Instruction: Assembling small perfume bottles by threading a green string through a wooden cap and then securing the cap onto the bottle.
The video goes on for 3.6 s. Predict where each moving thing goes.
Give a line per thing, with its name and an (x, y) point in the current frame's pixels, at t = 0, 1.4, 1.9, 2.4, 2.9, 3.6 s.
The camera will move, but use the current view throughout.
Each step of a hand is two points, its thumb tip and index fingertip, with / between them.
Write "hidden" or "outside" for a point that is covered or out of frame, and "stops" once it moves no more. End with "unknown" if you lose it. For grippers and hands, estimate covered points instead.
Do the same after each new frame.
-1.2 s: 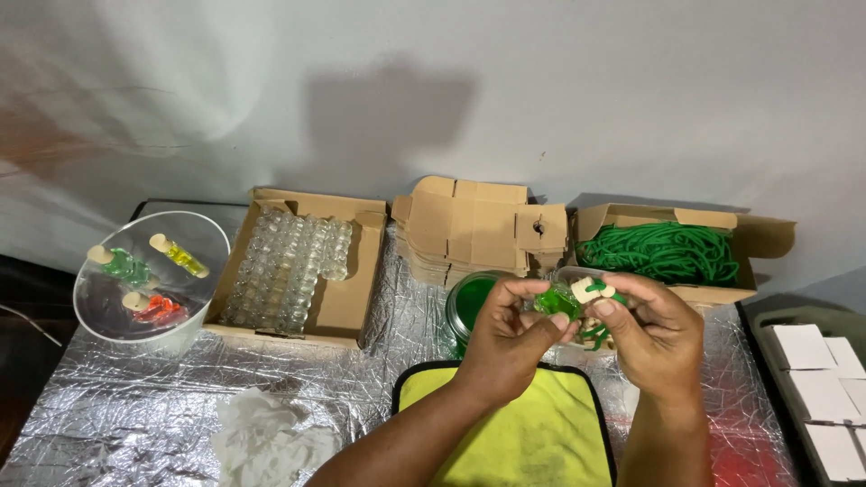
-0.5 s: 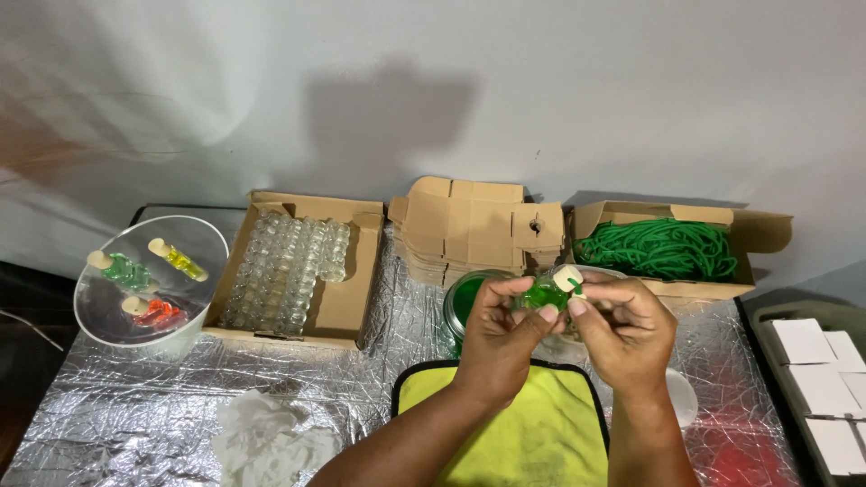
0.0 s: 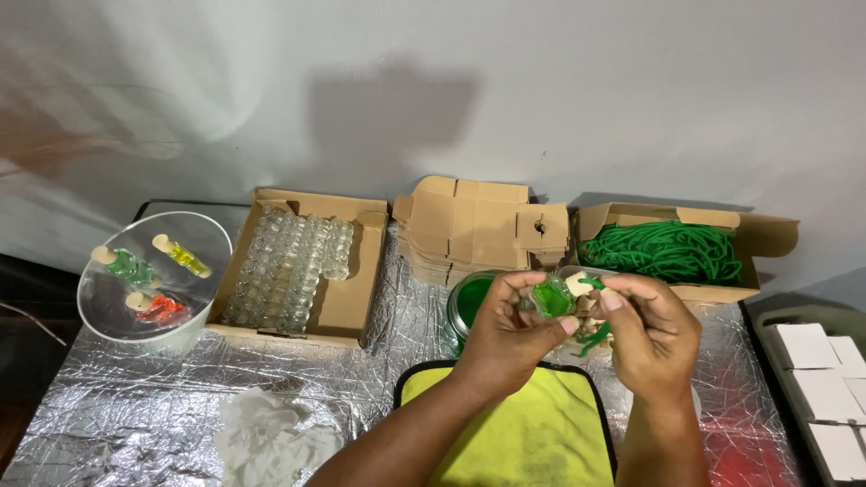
green perfume bottle with wooden cap and green string: (559, 295) (556, 293) (563, 302) (566, 299) (629, 293) (548, 368)
left hand: (572, 324)/(545, 282) (524, 287)/(571, 307) (536, 295)/(577, 328) (541, 301)/(566, 297) (561, 347)/(568, 315) (431, 288)/(425, 265)
right hand: (609, 297)/(608, 282) (591, 300)/(587, 261) (584, 302)/(585, 273) (574, 319)/(583, 269) (633, 312)/(665, 263) (544, 380)/(546, 351)

